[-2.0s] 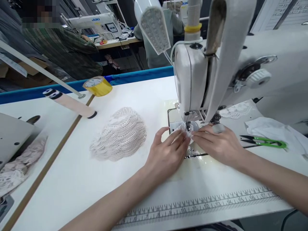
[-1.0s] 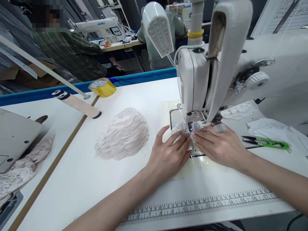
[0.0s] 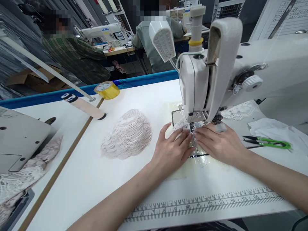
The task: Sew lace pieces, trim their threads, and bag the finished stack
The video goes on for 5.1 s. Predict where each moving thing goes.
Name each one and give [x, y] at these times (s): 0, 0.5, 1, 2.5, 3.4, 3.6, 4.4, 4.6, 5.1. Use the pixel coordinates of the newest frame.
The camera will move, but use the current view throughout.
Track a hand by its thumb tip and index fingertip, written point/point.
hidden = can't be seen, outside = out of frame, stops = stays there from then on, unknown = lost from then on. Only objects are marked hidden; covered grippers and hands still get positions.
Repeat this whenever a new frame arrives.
pale pink lace piece: [187, 129] [186, 126] [187, 126] [196, 135] [196, 134] [195, 132] [198, 130] stops
left hand: [193, 146]/[194, 137] [193, 144]/[193, 135] [192, 145]/[193, 135] [181, 141]/[195, 138] [184, 147]/[196, 142] [184, 148]/[195, 142] [187, 148]/[196, 143] [187, 148]/[196, 142] [185, 144]/[195, 138]
right hand: [199, 138]/[197, 137] [197, 138]/[196, 131] [197, 138]/[195, 131] [201, 137]/[200, 131] [199, 141]/[196, 133] [199, 141]/[196, 132] [206, 142]/[198, 142] [206, 141]/[198, 142] [207, 139]/[197, 138]

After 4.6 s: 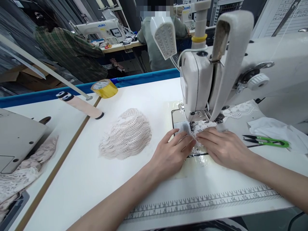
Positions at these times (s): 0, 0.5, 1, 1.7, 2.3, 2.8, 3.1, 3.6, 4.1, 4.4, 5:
pale pink lace piece: [199, 130] [197, 128] [197, 128] [198, 127] [198, 126] [198, 126] [196, 126] [196, 126] [198, 161] [184, 174] [126, 188]
left hand: [187, 147]/[197, 141] [186, 143]/[196, 138] [185, 144]/[194, 138] [184, 140]/[191, 134] [182, 138]/[190, 131] [181, 137]/[190, 129] [183, 135]/[190, 127] [187, 138]/[190, 129] [193, 152]/[189, 151] [177, 170]/[176, 157] outside
right hand: [207, 141]/[198, 141] [208, 138]/[197, 137] [208, 139]/[199, 140] [209, 136]/[197, 137] [210, 135]/[197, 135] [209, 134]/[196, 133] [209, 134]/[196, 132] [208, 133]/[199, 131] [204, 161]/[193, 151] [188, 163]/[189, 161] [127, 166]/[134, 163]

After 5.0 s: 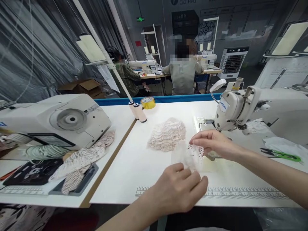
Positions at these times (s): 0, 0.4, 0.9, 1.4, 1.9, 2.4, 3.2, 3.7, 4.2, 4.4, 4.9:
pale pink lace piece: [189, 156] [184, 160] [169, 126] stops
pale pink lace piece: [256, 126] [256, 126] [256, 126] [256, 126] [247, 124] [217, 163] [223, 161] [228, 163] [228, 166] [228, 170] [228, 163]
left hand: [201, 183]/[204, 181] [182, 142]/[187, 143] [165, 115]/[164, 120] [161, 119]/[163, 116] [209, 151]/[213, 150] [217, 155]/[208, 153] [216, 149]/[217, 152] [221, 153]/[223, 153] [219, 155]/[225, 156] [224, 161]/[222, 164] [225, 156]/[226, 153]
right hand: [192, 141]/[190, 144] [189, 143]/[184, 145] [181, 125]/[177, 117] [194, 140]/[187, 130] [246, 126]/[247, 128] [220, 178]/[219, 185] [228, 152]/[222, 148] [232, 153]/[225, 156] [234, 166]/[234, 166] [231, 153]/[232, 158] [223, 145]/[222, 147]

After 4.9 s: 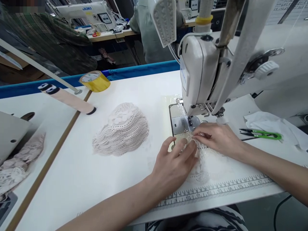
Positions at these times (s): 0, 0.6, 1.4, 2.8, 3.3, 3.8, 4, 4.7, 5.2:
pale pink lace piece: [199, 159] [200, 150] [197, 140] [195, 134] [201, 130] [203, 130] [204, 130] [194, 131] [195, 130]
left hand: [195, 153]/[197, 148] [197, 150]/[197, 139] [196, 144]/[195, 131] [194, 153]/[192, 147] [188, 134]/[190, 137] [199, 135]/[195, 136] [197, 131]/[191, 141] [193, 150]/[197, 143] [190, 140]/[195, 134]
right hand: [196, 136]/[195, 138] [198, 134]/[192, 126] [202, 130]/[196, 123] [206, 141]/[207, 145] [206, 127]/[197, 128] [204, 127]/[199, 128] [203, 129]/[199, 128] [206, 135]/[201, 140] [205, 129]/[198, 132]

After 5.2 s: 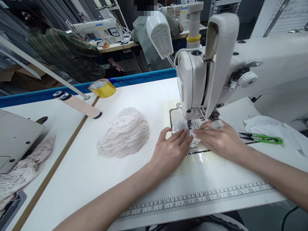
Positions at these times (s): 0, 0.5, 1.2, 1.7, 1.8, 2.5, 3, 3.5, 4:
pale pink lace piece: [192, 133] [192, 131] [190, 129] [190, 126] [189, 126] [189, 124] [188, 123] [187, 121] [187, 118]
left hand: [189, 143]/[194, 138] [188, 136]/[193, 134] [192, 150]/[194, 140] [193, 147]/[193, 138] [193, 145]/[193, 136] [192, 145]/[191, 137] [191, 141]/[190, 133] [191, 140]/[190, 131] [186, 138]/[184, 128]
right hand: [204, 133]/[197, 136] [200, 131]/[195, 133] [199, 139]/[194, 141] [200, 134]/[195, 137] [200, 132]/[195, 134] [197, 138]/[195, 135] [196, 138]/[194, 132] [195, 138]/[193, 129] [201, 132]/[195, 128]

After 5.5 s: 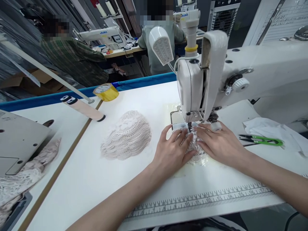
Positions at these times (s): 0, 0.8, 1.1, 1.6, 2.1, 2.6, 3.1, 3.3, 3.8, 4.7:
pale pink lace piece: [193, 140] [190, 137] [192, 139] [193, 139] [192, 136] [192, 135] [189, 132] [189, 132] [185, 125] [181, 122]
left hand: [196, 150]/[194, 135] [190, 152]/[189, 152] [190, 155]/[195, 142] [187, 151]/[194, 142] [186, 147]/[193, 138] [186, 145]/[192, 137] [191, 148]/[193, 138] [192, 153]/[194, 141] [191, 147]/[191, 136] [189, 144]/[186, 135]
right hand: [199, 139]/[196, 130] [198, 154]/[194, 142] [201, 146]/[195, 147] [202, 146]/[195, 146] [202, 142]/[195, 143] [201, 141]/[194, 140] [200, 140]/[194, 139] [198, 141]/[194, 140] [196, 140]/[194, 136] [204, 138]/[192, 134]

